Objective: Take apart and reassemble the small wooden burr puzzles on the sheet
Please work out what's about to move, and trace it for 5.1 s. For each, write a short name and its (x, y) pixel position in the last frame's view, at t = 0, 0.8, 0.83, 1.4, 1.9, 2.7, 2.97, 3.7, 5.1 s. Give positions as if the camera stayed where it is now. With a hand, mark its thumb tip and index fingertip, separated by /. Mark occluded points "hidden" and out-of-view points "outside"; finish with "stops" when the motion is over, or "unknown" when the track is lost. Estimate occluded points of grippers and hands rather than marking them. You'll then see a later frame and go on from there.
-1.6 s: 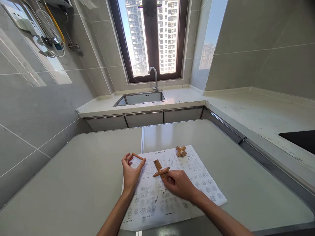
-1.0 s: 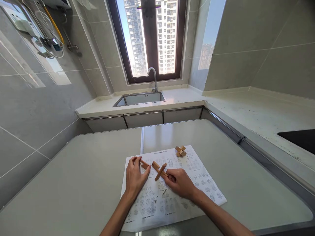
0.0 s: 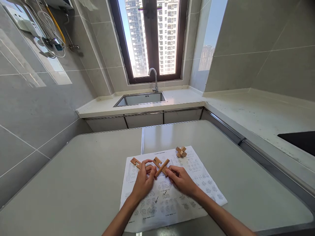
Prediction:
flat notched wooden puzzle piece: (160, 165) (162, 164) (162, 164) (164, 166) (163, 171) (166, 173) (167, 174) (167, 174) (134, 158)
flat slotted wooden puzzle piece: (162, 168) (163, 166) (163, 166) (167, 168) (170, 172) (172, 169) (174, 171) (174, 171) (167, 173)
left hand: (154, 166)/(153, 163) (163, 175)/(162, 175) (163, 176)/(162, 176) (164, 181)/(160, 182) (160, 176)/(161, 167) (163, 174)/(164, 175) (164, 175)/(164, 177) (164, 175)/(165, 177) (141, 160)/(138, 156)
right hand: (166, 169)/(170, 179) (166, 169)/(166, 169) (167, 169)/(166, 167) (168, 166)/(169, 166) (169, 168)/(169, 168) (172, 165)/(166, 165) (172, 165)/(166, 166) (173, 164)/(170, 168) (167, 167)/(165, 169)

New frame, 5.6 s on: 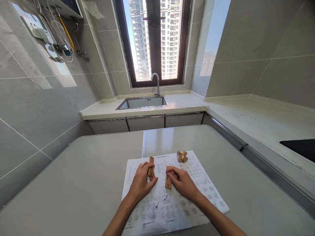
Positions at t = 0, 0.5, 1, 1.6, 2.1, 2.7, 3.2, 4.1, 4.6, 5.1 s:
flat notched wooden puzzle piece: (152, 168) (153, 173) (146, 172) (138, 171) stops
flat slotted wooden puzzle piece: (168, 178) (163, 174) (153, 176) (142, 164) stops
light wooden notched burr bar: (182, 157) (182, 157) (182, 157) (182, 157) (182, 156) (182, 156) (181, 157) (165, 181) stops
left hand: (155, 177)/(154, 167) (148, 166)/(147, 167) (159, 180)/(158, 167) (158, 177)/(160, 177) (161, 183)/(162, 184) (160, 182)/(162, 183) (160, 183)/(162, 184) (164, 192)/(166, 172) (166, 198)/(167, 177) (168, 193)/(165, 175)
right hand: (168, 172)/(166, 174) (167, 179)/(163, 173) (169, 182)/(161, 174) (169, 177)/(165, 179) (181, 158)/(179, 162) (183, 157)/(182, 159) (181, 159)/(179, 164) (163, 189)/(167, 195) (163, 192)/(167, 199) (163, 187)/(166, 195)

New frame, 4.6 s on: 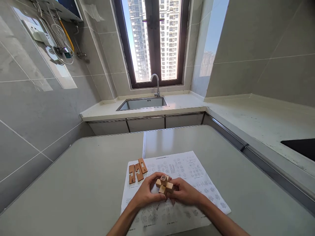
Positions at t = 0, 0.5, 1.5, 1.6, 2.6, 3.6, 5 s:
light wooden notched burr bar: (164, 185) (165, 183) (163, 180) (163, 181) (163, 179) (163, 179) (162, 176)
left hand: (166, 199)/(168, 178) (169, 194)/(165, 176) (168, 191)/(161, 176) (168, 190)/(161, 176) (166, 189)/(161, 172) (161, 180)/(164, 175) (163, 180)/(165, 178)
right hand: (164, 193)/(168, 200) (164, 189)/(167, 197) (166, 185)/(166, 186) (167, 185)/(165, 185) (167, 183)/(164, 182) (167, 182)/(167, 181) (165, 183)/(166, 183)

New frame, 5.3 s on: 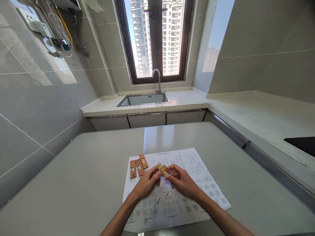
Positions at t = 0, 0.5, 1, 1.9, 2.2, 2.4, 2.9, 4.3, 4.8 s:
light wooden notched burr bar: (163, 170) (165, 179) (167, 176) (161, 170) (156, 168) (151, 165) (147, 160) stops
light wooden notched burr bar: hidden (160, 181) (162, 177) (166, 167) (168, 164) (167, 166) (165, 168) (163, 173) (163, 172)
light wooden notched burr bar: hidden hidden hidden (174, 166) (175, 164) (174, 166) (172, 167) (168, 176) (168, 174)
left hand: (162, 172)/(164, 177) (158, 168)/(167, 167) (170, 188)/(167, 166) (164, 177)/(159, 161) (158, 172)/(154, 163) (152, 169)/(149, 158) (161, 174)/(162, 164) (162, 176)/(166, 172) (162, 175)/(165, 171)
right hand: (165, 177)/(166, 172) (168, 177)/(163, 173) (169, 172)/(168, 174) (170, 167)/(172, 164) (171, 165)/(173, 162) (169, 167)/(171, 163) (169, 169)/(169, 163) (166, 185)/(163, 168) (166, 183)/(164, 166)

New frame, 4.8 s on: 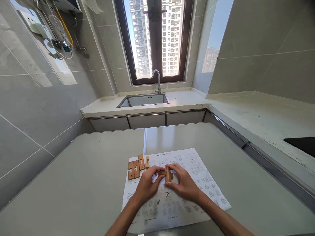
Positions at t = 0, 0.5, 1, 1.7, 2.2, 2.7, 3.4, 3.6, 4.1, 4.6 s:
light wooden notched burr bar: (163, 173) (164, 172) (165, 175) (164, 172) (165, 173) (167, 176) (156, 165) (156, 167) (152, 166) (147, 166)
light wooden notched burr bar: (168, 175) (168, 174) (169, 177) (170, 172) (173, 171) (174, 172) (172, 168) (171, 170) (161, 166) (151, 163)
left hand: (163, 176)/(165, 171) (163, 174)/(165, 170) (164, 178)/(170, 173) (164, 174)/(166, 169) (167, 177)/(167, 172) (169, 181)/(169, 176) (155, 170)/(155, 170) (157, 172)/(154, 170) (161, 176)/(166, 172) (165, 182)/(170, 180)
right hand: (166, 183)/(164, 167) (166, 182)/(164, 166) (167, 186)/(164, 171) (166, 183)/(166, 167) (170, 180)/(167, 165) (175, 183)/(167, 164) (169, 174)/(171, 160) (170, 177)/(168, 161) (173, 170)/(169, 163) (172, 173)/(168, 176)

